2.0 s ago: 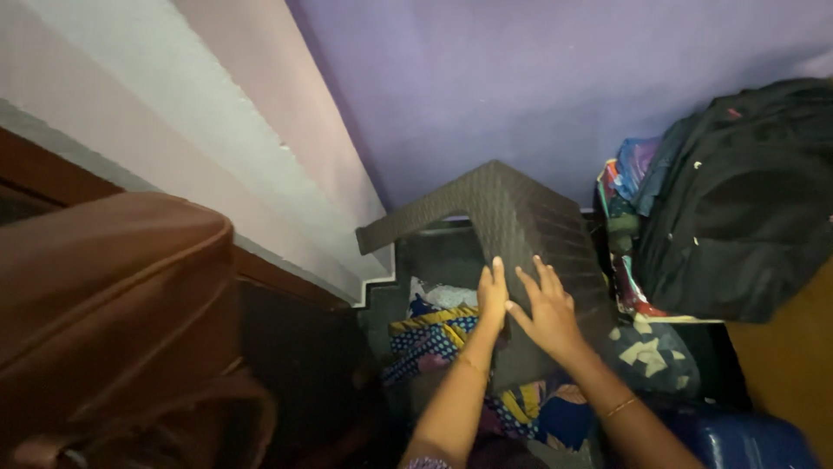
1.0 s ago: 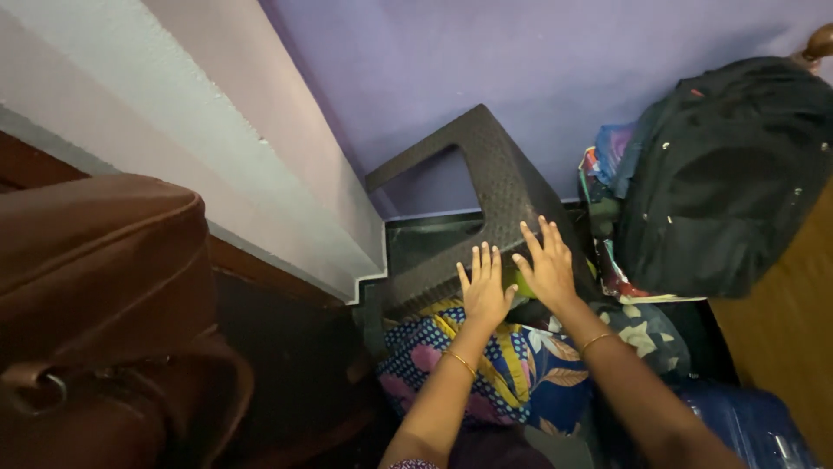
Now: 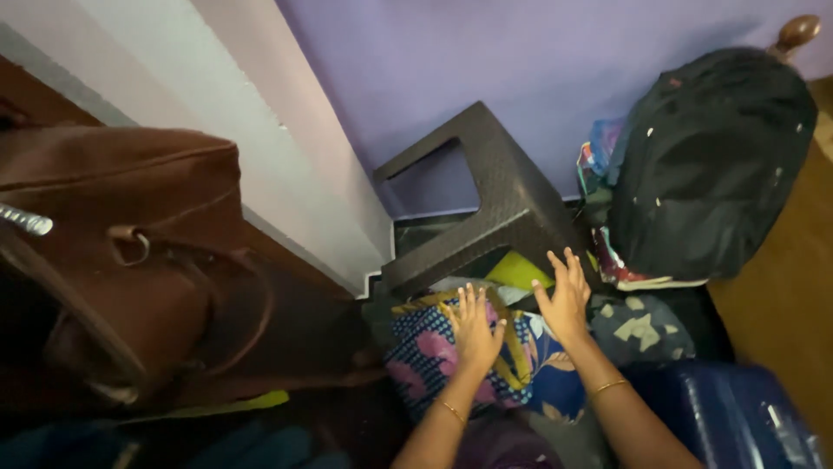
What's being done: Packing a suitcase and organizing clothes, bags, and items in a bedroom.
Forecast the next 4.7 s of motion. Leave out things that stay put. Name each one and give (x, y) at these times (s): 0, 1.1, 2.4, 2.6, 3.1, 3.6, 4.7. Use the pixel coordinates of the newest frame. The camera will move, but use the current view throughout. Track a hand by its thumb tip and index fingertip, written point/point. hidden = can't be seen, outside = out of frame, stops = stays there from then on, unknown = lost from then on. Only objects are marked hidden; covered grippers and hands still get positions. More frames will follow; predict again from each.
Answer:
blue hard-shell suitcase: (729, 417) (729, 417) outside outside outside outside outside
left hand: (504, 325)/(481, 290) (601, 411)/(569, 368) outside/(725, 463) outside/(723, 463) outside outside (507, 366)/(492, 343)
right hand: (536, 282)/(553, 252) (690, 370)/(723, 338) outside outside outside outside (520, 350)/(541, 319)

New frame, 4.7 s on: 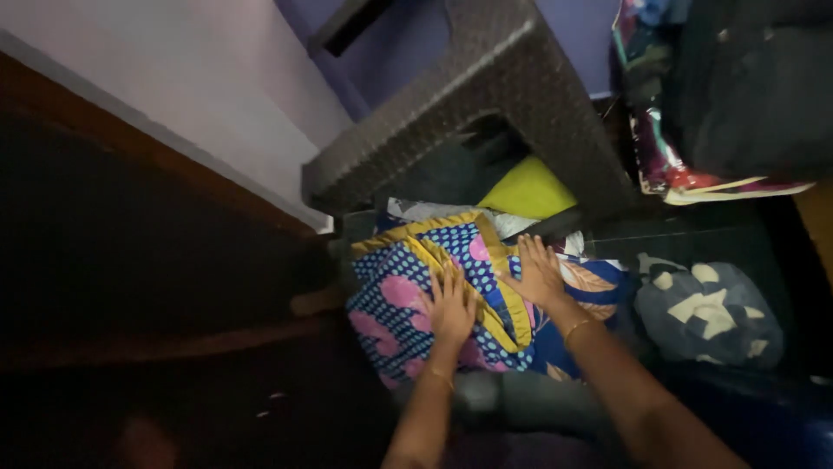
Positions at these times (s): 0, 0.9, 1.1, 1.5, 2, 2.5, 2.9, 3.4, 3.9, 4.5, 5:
dark brown plastic table: (501, 78) (501, 78) (501, 78) (501, 78) (501, 78) (501, 78) (501, 78) (501, 78) (501, 78) (501, 78) (601, 92)
blue polka-dot blanket with pink paisleys: (436, 300) (443, 341) (449, 348) (443, 327) (446, 326) (456, 326) (451, 309) stops
white patterned pillow: (469, 216) (469, 216) (469, 216) (496, 239) (502, 236) (517, 254) (517, 243) (522, 246) (515, 270) (516, 280) (531, 265)
left hand: (476, 292)/(459, 267) (498, 288)/(480, 287) (498, 304)/(482, 291) (485, 263)/(477, 253) (477, 264)/(472, 262) (494, 290)/(491, 287) (483, 231)/(484, 220) (494, 255)/(490, 255) (485, 285)/(478, 287) (481, 270)/(482, 274) (494, 230)/(487, 218)
right hand: (494, 273)/(522, 234) (514, 298)/(517, 298) (516, 310)/(520, 313) (527, 280)/(528, 260) (537, 276)/(537, 278) (552, 305)/(559, 305) (504, 237)/(499, 227) (499, 262)/(502, 259) (488, 265)/(489, 265) (566, 178)/(572, 157) (578, 125)/(638, 72)

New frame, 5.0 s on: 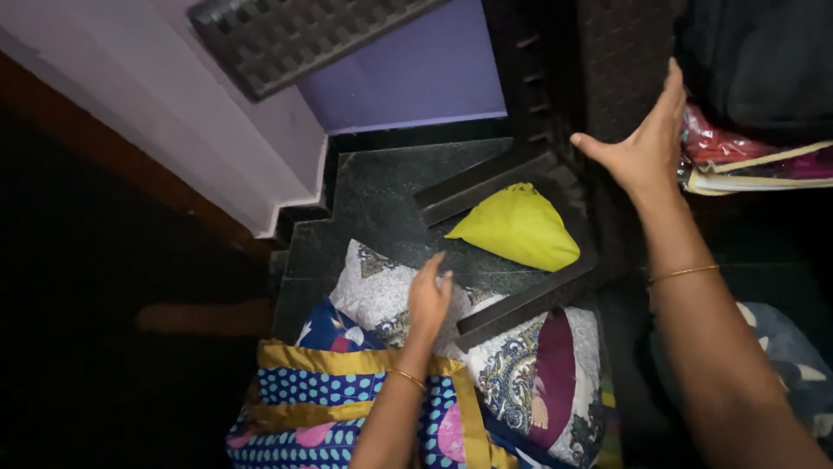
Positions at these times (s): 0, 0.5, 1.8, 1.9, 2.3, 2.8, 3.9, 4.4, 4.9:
dark brown plastic table: (612, 91) (465, 48) (403, 69) (415, 75) (434, 116) (466, 67) (462, 76) (456, 86) (446, 98)
yellow Mango shopping bag: (518, 228) (518, 228) (518, 228) (518, 228) (518, 228) (518, 228) (529, 225) (522, 313) (549, 321)
left hand: (445, 273)/(438, 254) (522, 111)/(518, 116) (301, 163)/(314, 165) (308, 189)/(335, 146) (340, 221)/(361, 174) (355, 166)/(389, 155) (475, 146)/(493, 168) (474, 180)/(466, 197) (477, 201)/(431, 166)
right hand: (576, 139)/(681, 62) (524, 161)/(599, 65) (652, 162)/(655, 140) (652, 154)/(663, 126) (624, 173)/(637, 148) (661, 130)/(690, 105) (531, 259)/(527, 237) (558, 367)/(548, 349) (605, 208)/(664, 159)

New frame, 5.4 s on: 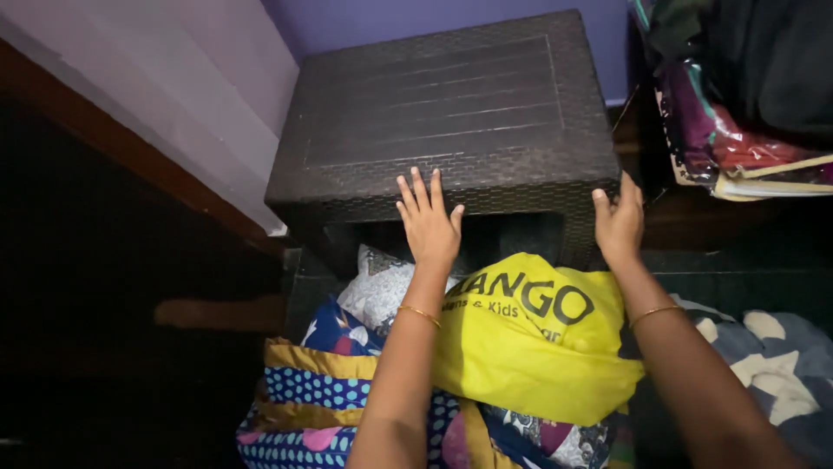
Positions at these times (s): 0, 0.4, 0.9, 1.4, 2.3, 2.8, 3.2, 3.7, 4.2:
dark brown plastic table: (442, 124) (448, 124) (494, 96) stops
blue polka-dot blanket with pink paisleys: (338, 410) (338, 410) (338, 410) (338, 410) (338, 410) (338, 410) (338, 410) (338, 410) (394, 353)
yellow Mango shopping bag: (534, 336) (534, 336) (499, 330) (472, 216) (427, 46) (428, 35) (382, 59) stops
left hand: (462, 206)/(433, 170) (456, 222)/(430, 174) (463, 315)/(422, 280) (424, 244)/(386, 191) (441, 163)/(411, 121) (448, 166)/(409, 108) (413, 174)/(374, 134) (420, 160)/(381, 134) (398, 284)/(388, 251)
right hand: (597, 190)/(619, 167) (544, 261)/(594, 219) (514, 322)/(521, 309) (504, 254)/(510, 228) (428, 143)/(435, 109) (424, 126)/(430, 96) (427, 172)/(433, 135) (432, 165)/(432, 135) (430, 294)/(438, 269)

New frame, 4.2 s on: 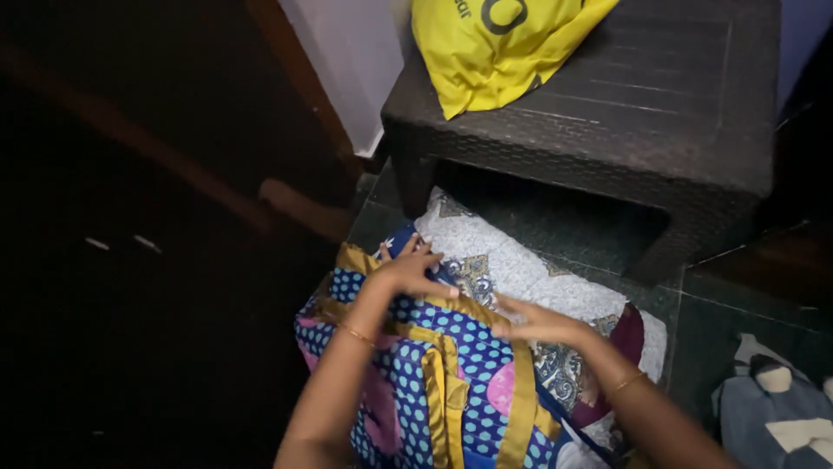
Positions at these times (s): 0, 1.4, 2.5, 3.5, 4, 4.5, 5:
blue polka-dot blanket with pink paisleys: (429, 365) (397, 285) (357, 297) (357, 355) outside (323, 149) (479, 50)
left hand: (454, 297)/(439, 254) (472, 294)/(447, 253) (401, 288)/(382, 261) (326, 281)/(339, 275) (243, 252)/(252, 227) outside (450, 159)/(429, 87)
right hand: (493, 318)/(493, 285) (524, 195)/(542, 176) (427, 229)/(446, 196) (519, 310)/(571, 263) (438, 354)/(438, 287) outside (549, 167)/(559, 131)

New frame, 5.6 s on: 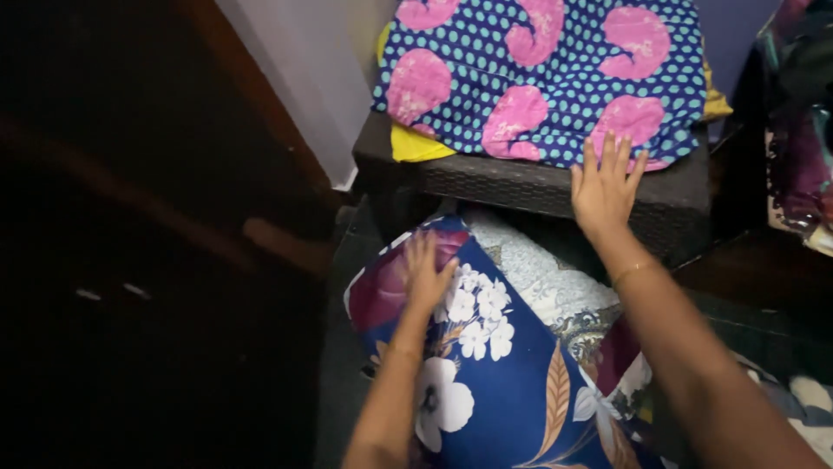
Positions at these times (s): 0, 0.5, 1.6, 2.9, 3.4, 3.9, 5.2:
blue floral pillow: (482, 352) (487, 354) outside (521, 62) (488, 56) stops
white patterned pillow: (566, 300) (566, 300) (566, 300) (566, 300) (480, 286) (478, 286) (485, 7)
left hand: (457, 264)/(430, 233) (389, 328)/(402, 327) (510, 117)/(437, 31) (475, 168)/(471, 115) (421, 302)/(403, 303) (416, 314)/(409, 318) (405, 22)/(389, 16)
right hand: (568, 172)/(584, 143) (504, 337)/(544, 304) (695, 23)/outside (523, 147)/(523, 96) (462, 333)/(482, 284) (474, 344)/(480, 308) (757, 72)/(761, 33)

